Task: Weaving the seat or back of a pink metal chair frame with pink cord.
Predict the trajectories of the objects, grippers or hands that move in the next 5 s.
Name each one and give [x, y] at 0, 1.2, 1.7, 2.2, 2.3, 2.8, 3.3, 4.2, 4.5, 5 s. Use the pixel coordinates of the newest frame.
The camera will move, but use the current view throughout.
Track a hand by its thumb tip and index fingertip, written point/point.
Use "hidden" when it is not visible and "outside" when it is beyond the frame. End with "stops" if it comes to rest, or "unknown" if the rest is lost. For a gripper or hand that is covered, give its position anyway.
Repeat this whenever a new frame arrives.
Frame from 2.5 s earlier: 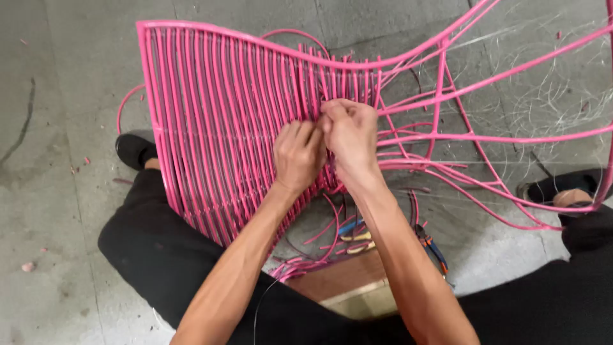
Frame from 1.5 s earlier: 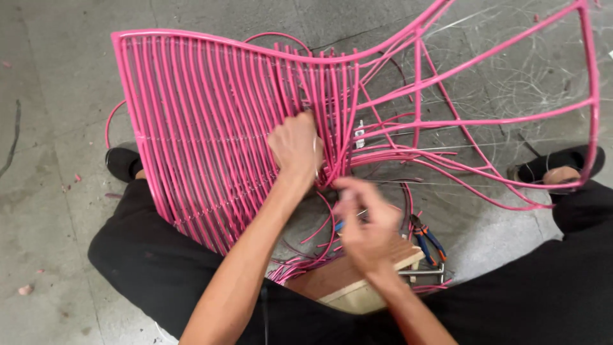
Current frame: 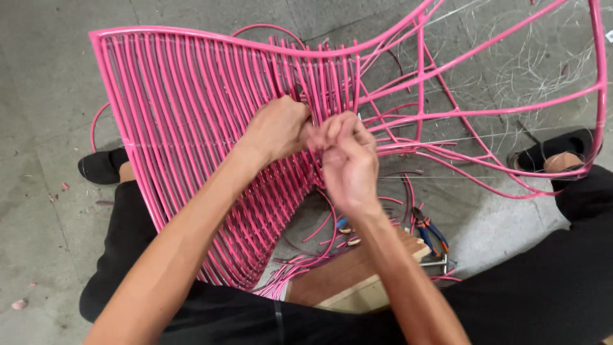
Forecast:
clear nylon binding line: [314, 134] [403, 273] [393, 287] [378, 249] [365, 247] [309, 162] [313, 155] [304, 96] [299, 104] [307, 113]
left hand: [308, 124]/[302, 126] [385, 264]/[379, 248] [382, 275]/[365, 265] [375, 259]/[356, 268] [372, 258]/[353, 266] [333, 250]/[319, 236] [289, 130]/[303, 109] [300, 123]/[302, 108] [299, 118]/[298, 103] [303, 109]/[299, 107]

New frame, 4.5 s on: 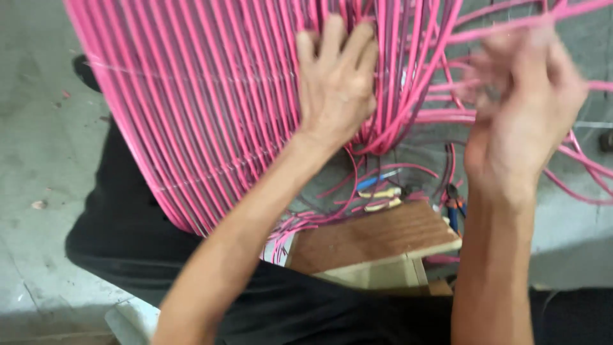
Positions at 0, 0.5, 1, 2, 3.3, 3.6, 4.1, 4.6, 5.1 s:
clear nylon binding line: [369, 48] [376, 62] [381, 79] [390, 173] [341, 178] [353, 180] [411, 192] [453, 191] [449, 185]
left hand: [364, 71]/[368, 45] [371, 56]/[365, 52] [373, 69]/[373, 50] [390, 248]/[384, 247] unknown
right hand: [499, 48]/[468, 54] [481, 37]/[407, 21] [461, 61]/[410, 43] [433, 160]/[425, 127] [371, 188]/[407, 190] [364, 199]/[402, 201] [438, 201]/[448, 219] [479, 210]/[466, 203] [529, 200]/[512, 219]

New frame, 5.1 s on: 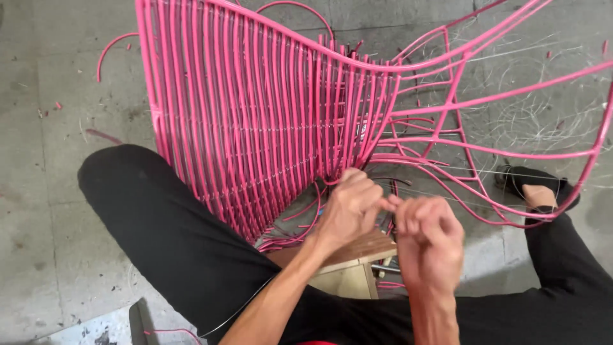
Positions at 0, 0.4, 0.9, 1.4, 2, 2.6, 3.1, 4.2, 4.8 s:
clear nylon binding line: [388, 203] [388, 210] [375, 125] [301, 234] [339, 101] [300, 106] [294, 151] [295, 138] [328, 151]
left hand: [381, 199]/[370, 206] [387, 207]/[373, 209] [346, 119]/[343, 122] [392, 263]/[384, 264] [337, 106]/[339, 117] [334, 106]/[338, 118] [333, 109]/[337, 118] [339, 116]/[340, 123] [334, 120]/[337, 132]
right hand: [429, 210]/[422, 224] [433, 240]/[412, 249] [449, 115]/[430, 133] [413, 176]/[406, 185] [388, 58]/[378, 65] [435, 95]/[394, 89] [388, 99]/[351, 96] [385, 153]/[373, 145] [333, 164]/[347, 154]

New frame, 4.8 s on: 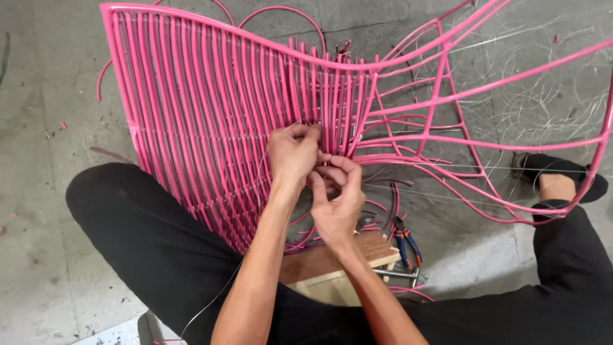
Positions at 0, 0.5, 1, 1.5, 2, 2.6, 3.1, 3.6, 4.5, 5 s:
clear nylon binding line: [311, 158] [320, 163] [337, 172] [351, 191] [349, 189] [344, 197] [359, 187] [356, 194] [275, 136] [278, 93]
left hand: [315, 126]/[320, 137] [313, 125]/[320, 129] [322, 140]/[327, 142] [340, 157]/[331, 137] [338, 157]/[334, 126] [334, 170]/[325, 142] [316, 134]/[322, 111] [309, 138]/[314, 108] [315, 135]/[320, 115] [320, 97]/[318, 94]
right hand: [315, 172]/[328, 160] [348, 181]/[336, 186] [372, 192]/[360, 210] [364, 211]/[355, 227] [359, 203]/[350, 222] [357, 225]/[352, 242] [384, 208]/[366, 232] [375, 216]/[364, 238] [407, 175]/[377, 202] [405, 116]/[365, 108]

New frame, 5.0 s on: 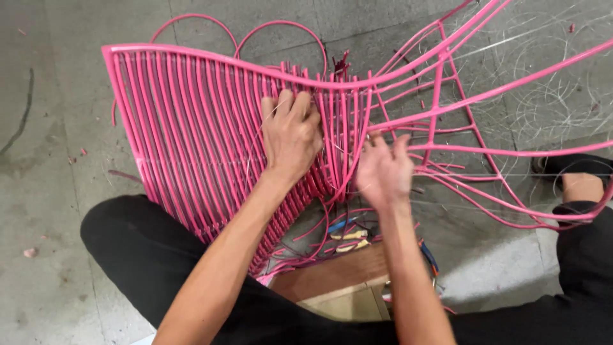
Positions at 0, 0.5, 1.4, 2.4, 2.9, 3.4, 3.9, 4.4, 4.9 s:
clear nylon binding line: [273, 120] [271, 112] [323, 167] [262, 306] [281, 313] [254, 273] [285, 320] [330, 276] [259, 291]
left hand: [315, 121]/[313, 118] [312, 114]/[310, 121] [319, 167]/[321, 158] outside/[200, 335] unknown
right hand: [406, 132]/[363, 126] [384, 127]/[339, 125] [342, 172]/[336, 161] [327, 269]/[346, 266] [342, 245]/[359, 255] [333, 267]/[337, 270] [298, 291]/[323, 293] [321, 209]/[320, 198] [335, 206]/[334, 189]

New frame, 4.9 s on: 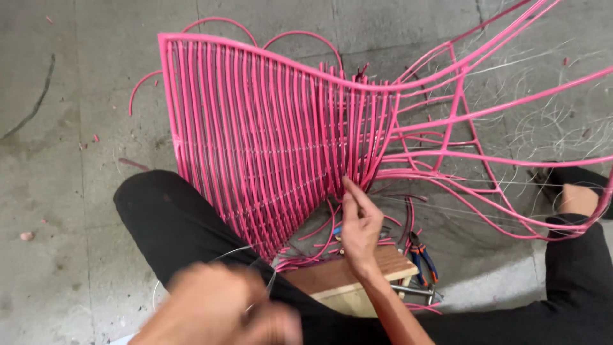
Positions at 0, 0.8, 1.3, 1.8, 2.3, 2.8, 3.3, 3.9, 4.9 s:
clear nylon binding line: [278, 264] [343, 177] [362, 156] [338, 113] [341, 165] [333, 170] [329, 174] [356, 202] [373, 205]
left hand: [282, 328]/[242, 316] [335, 146]/[349, 126] [335, 150]/[343, 129] [329, 147]/[343, 131] [344, 145]/[340, 137] [343, 144]/[343, 136] [343, 142]/[342, 138] [330, 136]/[345, 133] [332, 138]/[340, 133]
right hand: [348, 193]/[348, 178] [345, 201]/[343, 182] [369, 164]/[359, 145] [333, 108]/[333, 117] [377, 167]/[368, 168] [354, 153]/[348, 151] [345, 144]/[341, 137] [360, 216]/[353, 215] [381, 221]/[368, 236]

